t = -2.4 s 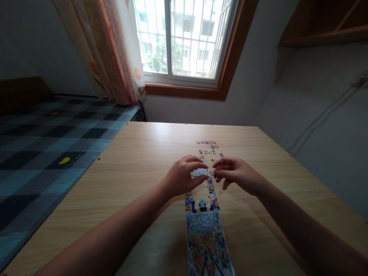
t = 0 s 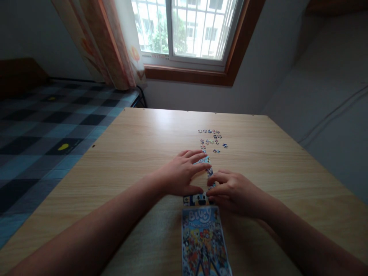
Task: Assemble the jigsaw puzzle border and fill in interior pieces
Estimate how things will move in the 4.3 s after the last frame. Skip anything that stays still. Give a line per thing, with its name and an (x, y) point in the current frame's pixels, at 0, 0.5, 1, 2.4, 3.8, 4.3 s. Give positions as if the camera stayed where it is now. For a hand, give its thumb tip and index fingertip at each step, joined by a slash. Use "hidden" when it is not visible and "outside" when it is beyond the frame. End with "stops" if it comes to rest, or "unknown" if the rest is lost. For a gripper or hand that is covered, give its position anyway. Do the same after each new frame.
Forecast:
blue puzzle piece: (225, 145) (225, 145) (225, 145) (225, 145) (219, 153) (208, 162)
left hand: (199, 192)/(211, 168) (203, 182)/(212, 160) (206, 187)/(214, 160) (171, 143)/(169, 138) (186, 149)/(188, 146) (207, 168)/(208, 160)
right hand: (212, 198)/(209, 201) (221, 172)/(218, 174) (238, 154)/(233, 154) (234, 144)/(228, 137) (220, 154)/(225, 155) (210, 164)/(212, 165)

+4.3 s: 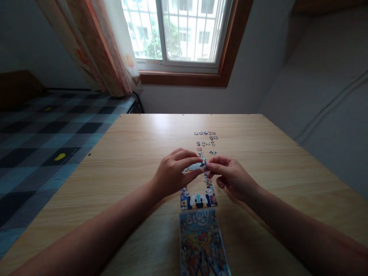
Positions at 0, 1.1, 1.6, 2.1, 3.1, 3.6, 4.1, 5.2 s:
blue puzzle piece: (204, 164) (203, 167) (204, 166) (203, 167) (201, 170) (200, 170) (201, 170) (220, 143)
left hand: (203, 170)/(203, 163) (205, 175)/(200, 168) (202, 172)/(203, 166) (201, 171)/(202, 166) (202, 174)/(200, 168) (202, 174)/(199, 168) (202, 174)/(203, 168) (171, 146)/(175, 143)
right hand: (205, 166)/(208, 167) (206, 169)/(205, 165) (206, 168)/(206, 165) (210, 163)/(207, 160) (209, 164)/(205, 162) (207, 168)/(206, 162) (203, 174)/(209, 172) (221, 142)/(220, 142)

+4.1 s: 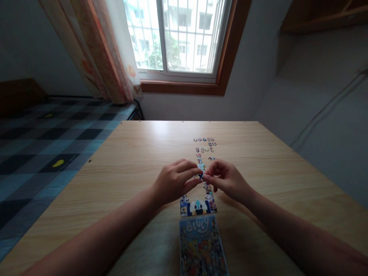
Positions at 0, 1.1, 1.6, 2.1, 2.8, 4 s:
blue puzzle piece: (201, 176) (219, 149) hidden hidden hidden (219, 151)
dark-patterned puzzle piece: (200, 161) (200, 161) (200, 161) (199, 161) (215, 169) (209, 191)
left hand: (202, 180)/(203, 174) (171, 152)/(175, 150) (171, 153)/(175, 151) (171, 153)/(175, 150) (174, 153)/(177, 149) (193, 169)/(192, 172)
right hand: (203, 180)/(208, 178) (220, 148)/(218, 148) (211, 162)/(204, 159) (211, 166)/(200, 162) (217, 169)/(214, 169) (211, 195)/(210, 191)

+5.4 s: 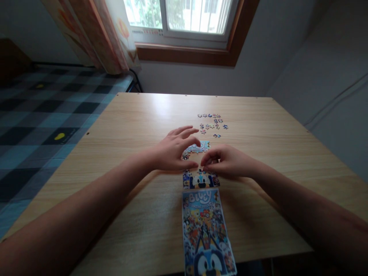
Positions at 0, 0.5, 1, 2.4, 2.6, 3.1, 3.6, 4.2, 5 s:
right hand: (205, 170)/(203, 170) (204, 169)/(203, 173) (203, 171)/(199, 175) (241, 119)/(238, 118) (234, 123)/(230, 122) (211, 147)/(205, 147) (211, 146)/(205, 144) (221, 133)/(216, 129) (227, 128)/(223, 124)

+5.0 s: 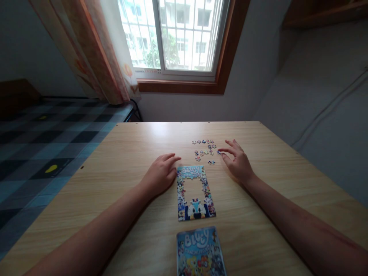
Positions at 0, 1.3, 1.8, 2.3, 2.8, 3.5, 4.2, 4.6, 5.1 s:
navy and white puzzle piece: (204, 142) (204, 142) (204, 142) (204, 142) (203, 142) (206, 186) (206, 199) (203, 204) (204, 203)
left hand: (174, 168)/(181, 160) (173, 169)/(180, 167) (171, 167)/(178, 161) (171, 168)/(178, 160) (171, 168)/(178, 160) (179, 165)/(183, 165) (205, 205)/(208, 199) (205, 210)/(201, 206) (206, 211)/(202, 201)
right hand: (222, 154)/(218, 150) (222, 135)/(219, 133) (206, 138)/(206, 136) (203, 143)/(202, 141) (204, 143)/(203, 141) (207, 187)/(206, 183) (206, 198)/(207, 193) (205, 199)/(205, 194) (204, 199)/(202, 193)

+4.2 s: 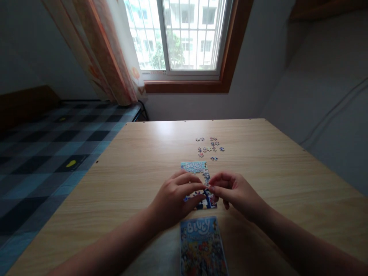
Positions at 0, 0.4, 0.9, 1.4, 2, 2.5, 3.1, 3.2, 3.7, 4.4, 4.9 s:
blue puzzle piece: (222, 150) (222, 150) (222, 150) (222, 150) (222, 150) (222, 150) (222, 150) (222, 150) (222, 150) (231, 156) (238, 160)
navy and white puzzle piece: (206, 189) (204, 194) (205, 193) (186, 184) (190, 195) (190, 194) stops
left hand: (205, 195)/(208, 190) (206, 200)/(202, 196) (207, 201)/(203, 192) (190, 189)/(186, 184) (193, 200)/(188, 196) (190, 196)/(193, 196) (190, 192)/(192, 197) (191, 192)/(191, 197) (191, 193)/(192, 195) (191, 194)/(192, 198) (177, 170)/(182, 169)
right hand: (207, 189)/(209, 185) (206, 190)/(206, 186) (205, 190)/(203, 185) (210, 190)/(205, 190) (207, 205)/(199, 204) (207, 206)/(200, 204) (208, 205)/(199, 204) (208, 205)/(199, 203) (230, 162)/(222, 157) (225, 153)/(221, 148) (238, 163)/(234, 162)

